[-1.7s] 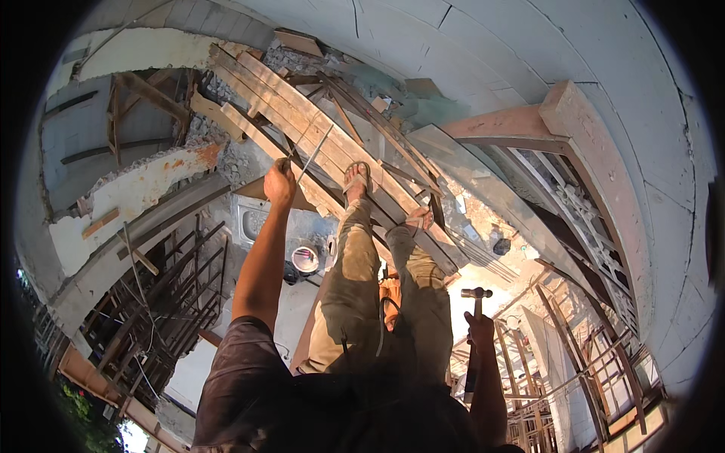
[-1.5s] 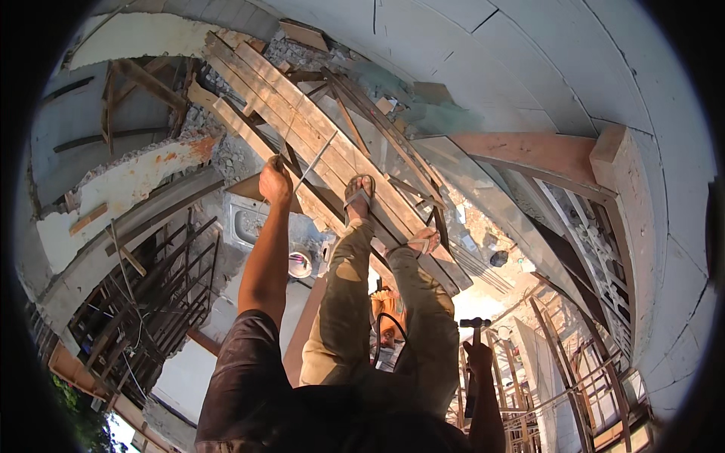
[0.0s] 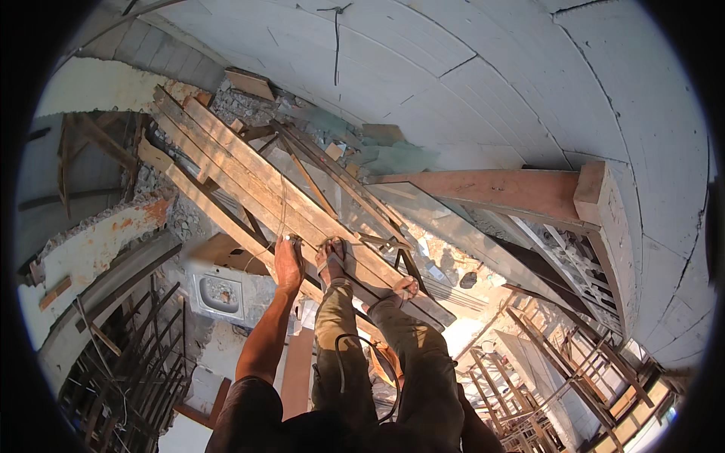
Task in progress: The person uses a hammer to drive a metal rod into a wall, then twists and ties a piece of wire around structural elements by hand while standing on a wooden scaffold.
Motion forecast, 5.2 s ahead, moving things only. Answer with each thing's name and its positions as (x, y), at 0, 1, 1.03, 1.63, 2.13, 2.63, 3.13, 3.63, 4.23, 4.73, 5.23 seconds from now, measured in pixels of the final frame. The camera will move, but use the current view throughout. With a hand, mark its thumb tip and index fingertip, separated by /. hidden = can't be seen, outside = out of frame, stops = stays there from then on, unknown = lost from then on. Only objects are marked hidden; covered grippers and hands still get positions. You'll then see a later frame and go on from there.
ball-peen hammer with wooden handle: hidden (555, 397) (556, 397) (534, 386) (546, 393) (584, 418) hidden hidden hidden hidden hidden
right hand: (434, 388)/(440, 394) (546, 410)/(540, 402) (547, 412)/(539, 404) (522, 400)/(523, 391) (536, 401)/(535, 400) (578, 428)/(576, 420) unknown

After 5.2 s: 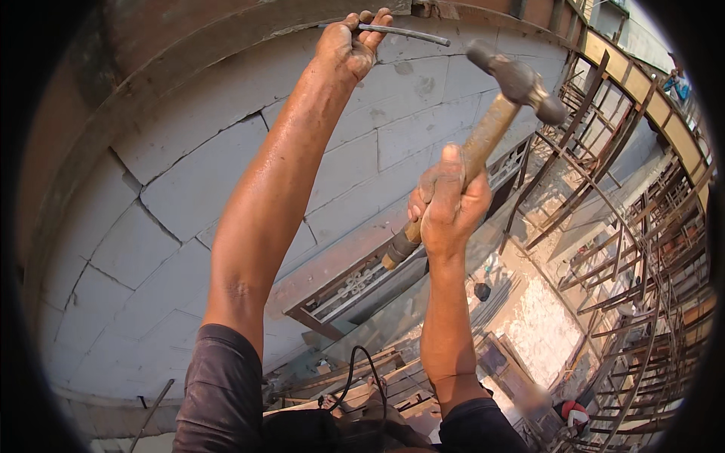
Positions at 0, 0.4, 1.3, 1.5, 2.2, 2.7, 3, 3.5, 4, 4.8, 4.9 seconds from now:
ball-peen hammer with wooden handle: (476, 149) (461, 150) (597, 241) (453, 152) (429, 146) (527, 188) (453, 152) (561, 215) (488, 155) (441, 127) (373, 163)
thin metal rod: (382, 28) (379, 30) (378, 28) (370, 29) (367, 27) (362, 30) (362, 32) (371, 27) (356, 30) stops
left hand: (348, 18)/(359, 18) (347, 20)/(357, 21) (342, 16)/(353, 18) (340, 18)/(349, 18) (343, 15)/(356, 13) (333, 18)/(345, 18) (336, 19)/(347, 19) (343, 17)/(353, 16) (332, 20)/(344, 19) (340, 17)/(353, 16) (344, 22)/(357, 21)
right hand: (451, 149)/(440, 168) (443, 146)/(437, 181) (564, 196)/(513, 194) (458, 135)/(441, 180) (446, 132)/(432, 173) (510, 162)/(484, 196) (427, 141)/(434, 174) (508, 148)/(502, 191) (454, 128)/(443, 165) (408, 125)/(419, 159) (363, 157)/(380, 178)

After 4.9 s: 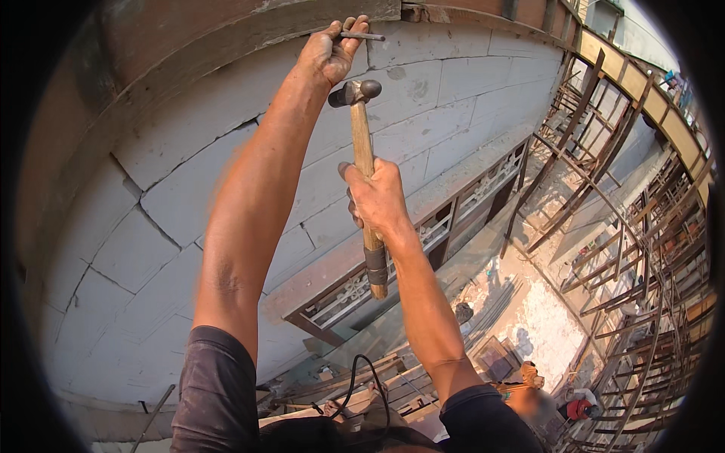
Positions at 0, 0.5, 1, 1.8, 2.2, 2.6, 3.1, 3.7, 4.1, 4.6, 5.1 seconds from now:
ball-peen hammer with wooden handle: (364, 164) (413, 126) (469, 143) (389, 125) (399, 130) (395, 131) (410, 137) (494, 129) (484, 133) (394, 115) (397, 121)
left hand: (334, 26)/(348, 25) (331, 25)/(344, 25) (336, 20)/(348, 17) (336, 18)/(349, 15) (329, 21)/(341, 20) (325, 23)/(332, 25) (318, 24)/(327, 25) (335, 26)/(346, 27) (335, 24)/(334, 36) (342, 17)/(349, 26) (328, 21)/(343, 25)
right hand: (353, 159)/(370, 179) (382, 121)/(394, 146) (432, 111)/(425, 144) (375, 122)/(385, 149) (375, 125)/(389, 151) (368, 131)/(381, 156) (378, 133)/(384, 162) (431, 99)/(434, 138) (415, 99)/(417, 130) (392, 99)/(399, 129) (367, 123)/(385, 155)

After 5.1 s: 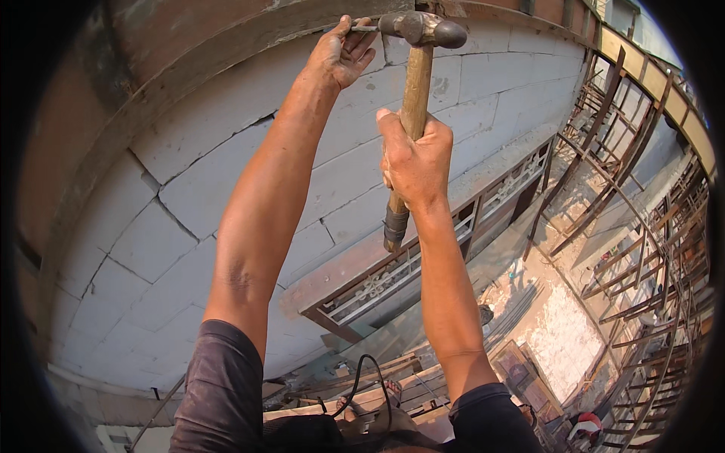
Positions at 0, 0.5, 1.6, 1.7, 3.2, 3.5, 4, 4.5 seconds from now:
ball-peen hammer with wooden handle: (413, 114) (526, 151) (462, 235) (458, 240) (456, 229) (482, 148) (466, 155) (460, 135)
thin metal rod: (355, 28) (352, 26) hidden hidden (381, 25) (371, 26) (353, 30) (347, 27)
left hand: (345, 16)/(360, 20) (347, 13)/(365, 24) (351, 13)/(358, 10) (349, 12)/(355, 8) (396, 9)/(370, 34) (387, 7)/(360, 32) (374, 17)/(352, 35) (372, 17)/(346, 31)
right hand: (383, 116)/(402, 149) (478, 106)/(474, 153) (436, 231)/(441, 244) (433, 236)/(438, 248) (424, 224)/(431, 250) (439, 133)/(444, 171) (432, 151)/(438, 183) (415, 132)/(422, 163)

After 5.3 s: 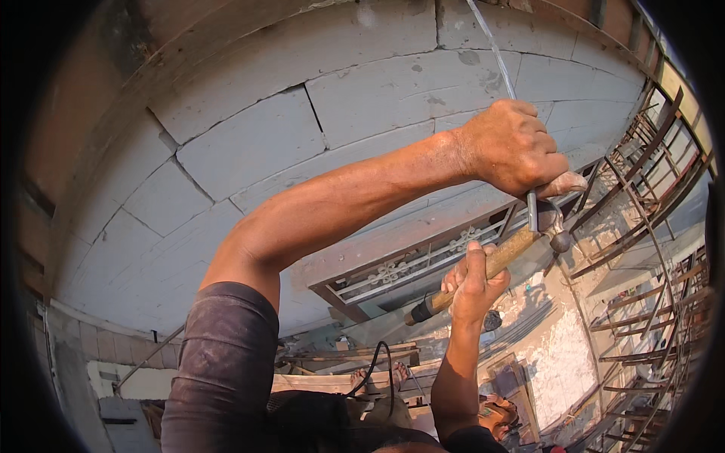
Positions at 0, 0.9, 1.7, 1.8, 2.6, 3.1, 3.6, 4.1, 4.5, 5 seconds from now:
ball-peen hammer with wooden handle: (500, 259) (475, 315) (463, 311) (464, 312) (491, 323) (476, 329) (463, 316) (455, 316) (494, 290) (577, 116)
thin metal rod: (515, 113) (451, 34) (458, 60) (459, 63) (464, 15) outside outside outside outside outside
left hand: (566, 146)/(518, 141) (518, 38)/(478, 50) (499, 65)/(468, 74) (499, 68)/(468, 77) unknown
right hand: (474, 250)/(474, 272) (454, 312)/(457, 327) (442, 311)/(443, 326) (444, 312)/(445, 326) (473, 320)/(473, 334) (459, 325)/(459, 339) (444, 316)/(447, 332) (434, 316)/(438, 331) (473, 280)/(472, 301) (555, 100)/(562, 155)

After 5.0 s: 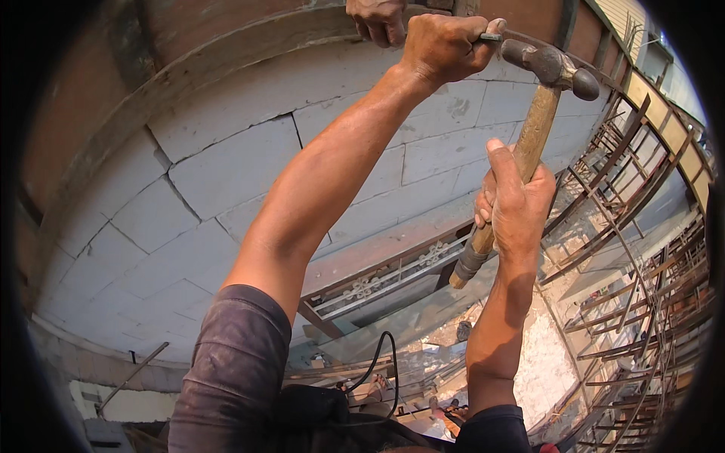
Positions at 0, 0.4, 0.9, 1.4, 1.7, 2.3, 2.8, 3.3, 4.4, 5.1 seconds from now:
ball-peen hammer with wooden handle: (526, 153) (530, 176) (622, 214) (651, 267) (617, 227) (566, 206) (492, 166) (511, 175) (628, 273) (498, 170)
thin metal rod: (450, 34) (441, 42) (439, 33) (444, 40) (425, 50) (425, 49) (420, 44) (409, 47) (423, 43) (398, 48)
left hand: (501, 31)/(473, 47) (494, 37)/(467, 48) (485, 36)/(460, 43) (491, 44)/(467, 48) (476, 48)/(452, 56) (480, 51)/(457, 56) (465, 50)/(450, 47) (457, 45)/(441, 42) (462, 49)/(448, 46) (434, 52)/(422, 46)
right hand: (509, 142)/(513, 182) (504, 163)/(512, 203) (575, 170)/(566, 212) (607, 178)/(591, 213) (567, 192)/(562, 235) (570, 193)/(555, 231) (481, 158)/(488, 187) (494, 163)/(499, 196) (627, 203)/(605, 231) (479, 163)/(485, 196)

